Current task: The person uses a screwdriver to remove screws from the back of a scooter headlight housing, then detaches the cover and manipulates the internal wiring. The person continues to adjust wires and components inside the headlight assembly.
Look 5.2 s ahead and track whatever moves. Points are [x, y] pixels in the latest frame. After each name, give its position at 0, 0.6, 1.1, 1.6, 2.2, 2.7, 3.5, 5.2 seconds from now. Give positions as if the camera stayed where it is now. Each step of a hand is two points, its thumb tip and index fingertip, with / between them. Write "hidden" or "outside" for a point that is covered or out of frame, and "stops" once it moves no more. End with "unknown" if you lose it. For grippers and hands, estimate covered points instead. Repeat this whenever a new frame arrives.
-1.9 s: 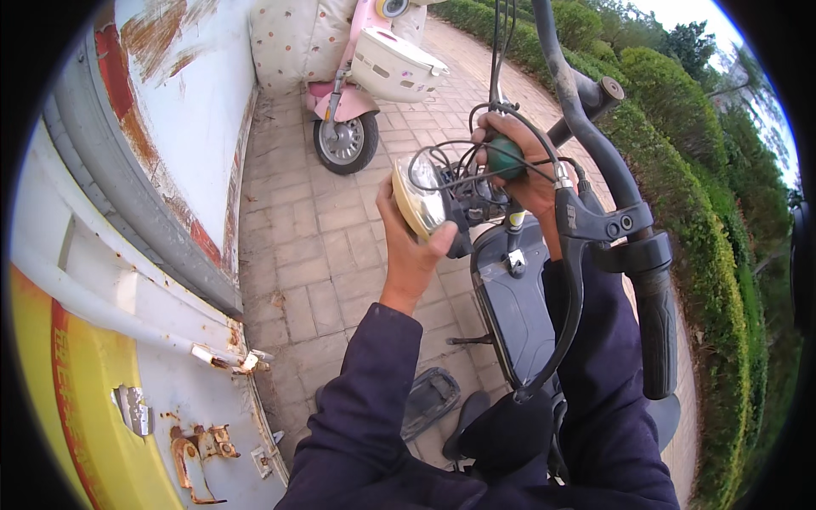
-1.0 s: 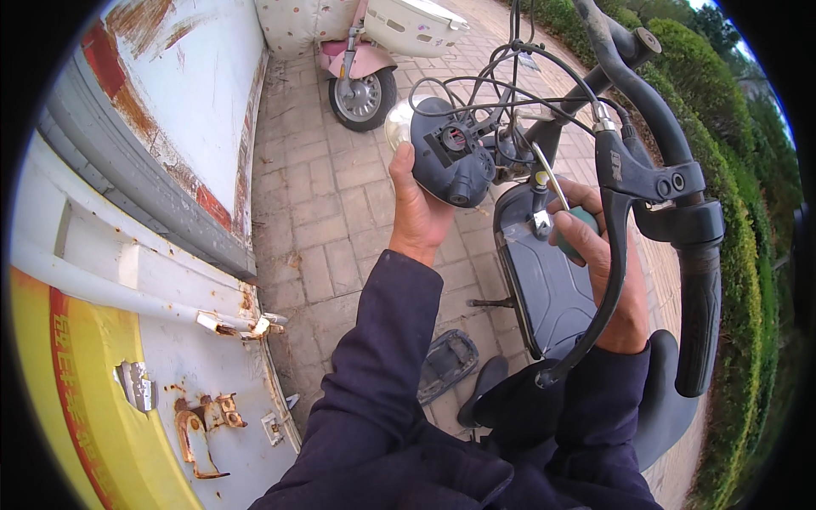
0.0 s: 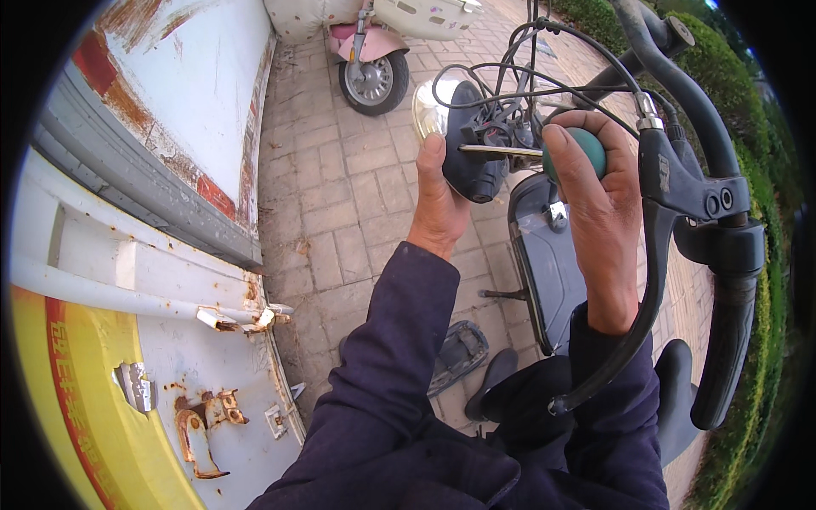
left hand: [425, 131]/[468, 107] [447, 139]/[459, 105] [447, 139]/[462, 106] [442, 137]/[460, 108] [454, 140]/[450, 100] [454, 142]/[450, 102] [446, 137]/[455, 103] [438, 133]/[468, 108]
right hand: [551, 131]/[552, 124] [563, 116]/[554, 139] [545, 143]/[549, 137] [563, 141]/[563, 126] [568, 126]/[562, 114] [572, 120]/[562, 113] [571, 124]/[555, 108] [554, 143]/[555, 110]

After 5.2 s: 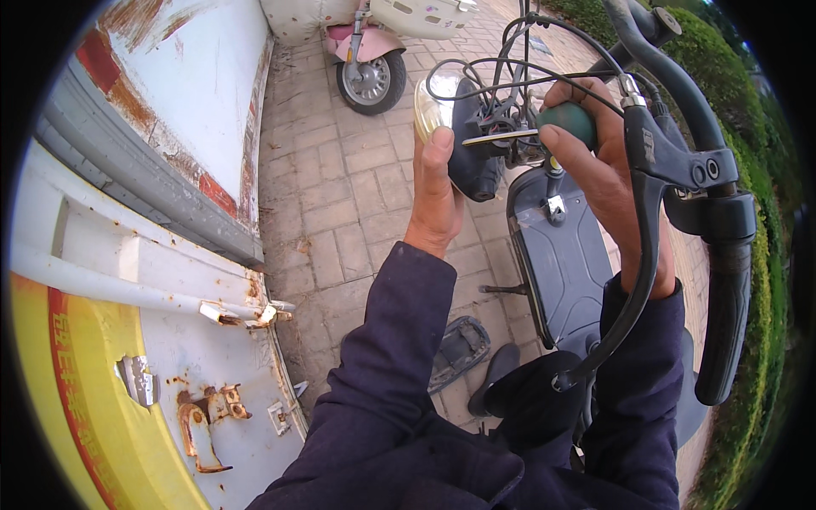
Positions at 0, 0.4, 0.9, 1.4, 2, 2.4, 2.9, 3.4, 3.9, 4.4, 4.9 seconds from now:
right hand: [547, 130]/[548, 100] [544, 118]/[541, 91] [552, 114]/[547, 100] [549, 120]/[550, 98] [549, 123]/[549, 93] [530, 136]/[547, 96] [550, 127]/[549, 95] [553, 120]/[552, 94] [546, 127]/[550, 87] [537, 119]/[551, 87] [547, 121]/[546, 90]

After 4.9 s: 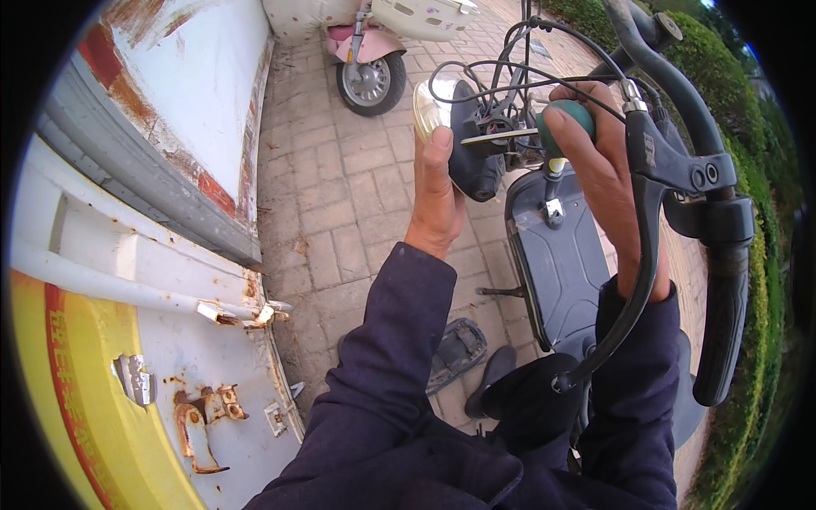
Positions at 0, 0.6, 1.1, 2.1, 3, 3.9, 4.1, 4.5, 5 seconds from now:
right hand: [548, 124]/[547, 93] [552, 119]/[550, 97] [534, 129]/[539, 94] [548, 119]/[549, 81] [545, 108]/[550, 94] [543, 110]/[553, 85] [540, 112]/[551, 84] [544, 115]/[547, 82] [554, 119]/[555, 85]

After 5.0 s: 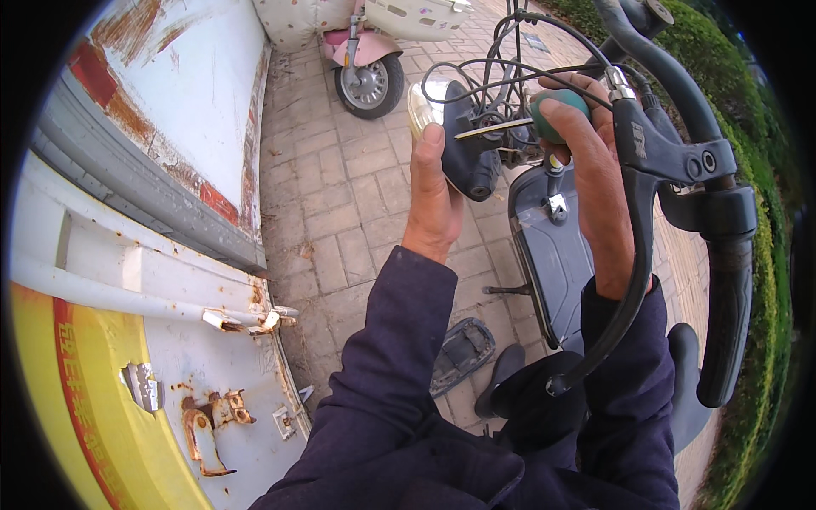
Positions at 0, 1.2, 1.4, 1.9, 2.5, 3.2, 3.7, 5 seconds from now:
green-handled screwdriver: [537, 120] [539, 123] [540, 121] [540, 126] [542, 136] [542, 123] [534, 118] [539, 115]
left hand: [421, 123]/[456, 103] [434, 128]/[444, 101] [435, 130]/[444, 100] [438, 139]/[431, 102] [443, 144]/[421, 103] [436, 148]/[423, 107] [418, 138]/[427, 107] [403, 126]/[438, 103]
right hand: [545, 114]/[545, 79] [574, 101]/[553, 95] [578, 104]/[550, 82] [577, 106]/[555, 98] [564, 130]/[548, 113] [568, 108]/[550, 87] [562, 109]/[546, 84] [546, 126]/[548, 81]

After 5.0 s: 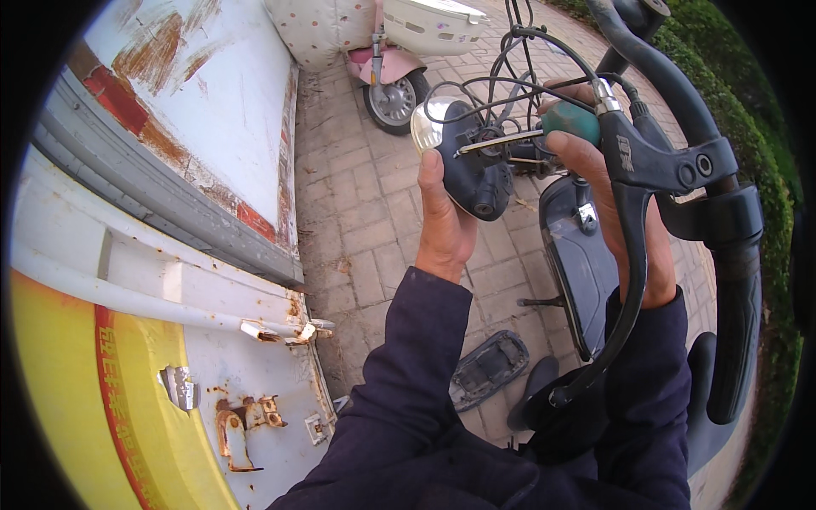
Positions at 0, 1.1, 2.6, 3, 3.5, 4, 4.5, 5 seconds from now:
black scooter headlight with clear lens: [462, 154] [458, 175] hidden hidden hidden [489, 181] [476, 158] [480, 158]
green-handled screwdriver: [548, 130] [526, 251] hidden hidden hidden hidden [570, 224] [609, 195]
left hand: [422, 149]/[457, 123] [416, 124]/[449, 105] unknown
right hand: [554, 141]/[557, 94] [518, 249]/[524, 237] [522, 328]/[527, 327] [517, 333]/[523, 325] [513, 339]/[521, 326] [514, 328]/[523, 320] [566, 221]/[569, 217] [610, 201]/[626, 161]

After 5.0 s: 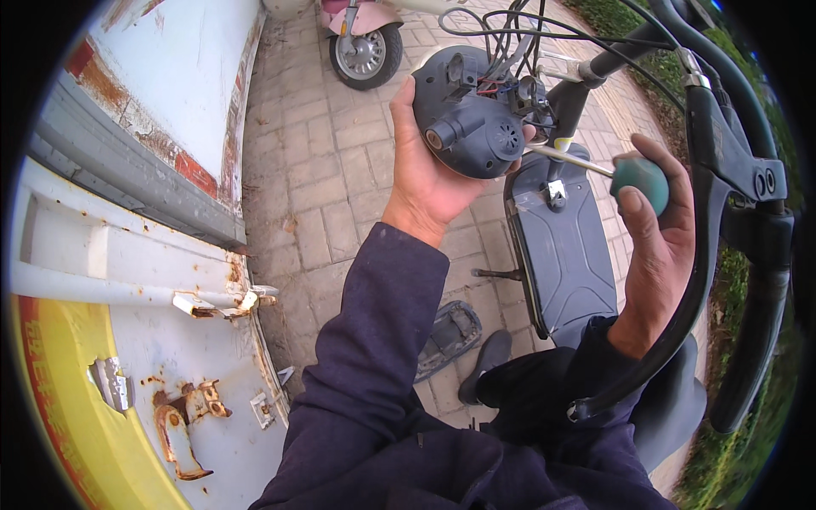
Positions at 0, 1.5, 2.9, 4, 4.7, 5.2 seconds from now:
black scooter headlight with clear lens: [467, 112] [459, 104] [449, 98] [440, 105] [450, 130] [446, 132]
green-handled screwdriver: [617, 176] [546, 164] [543, 181] [541, 170] [552, 163] [549, 159]
left hand: [396, 80]/[492, 83] [399, 73]/[465, 64] [387, 85]/[449, 63] [384, 64]/[434, 37] [404, 60]/[454, 38] [383, 60]/[444, 37]
right hand: [624, 183]/[638, 146] [541, 164]/[558, 142] [557, 162]/[561, 164] [544, 169]/[544, 146] [586, 135]/[558, 141] [586, 127]/[562, 127]

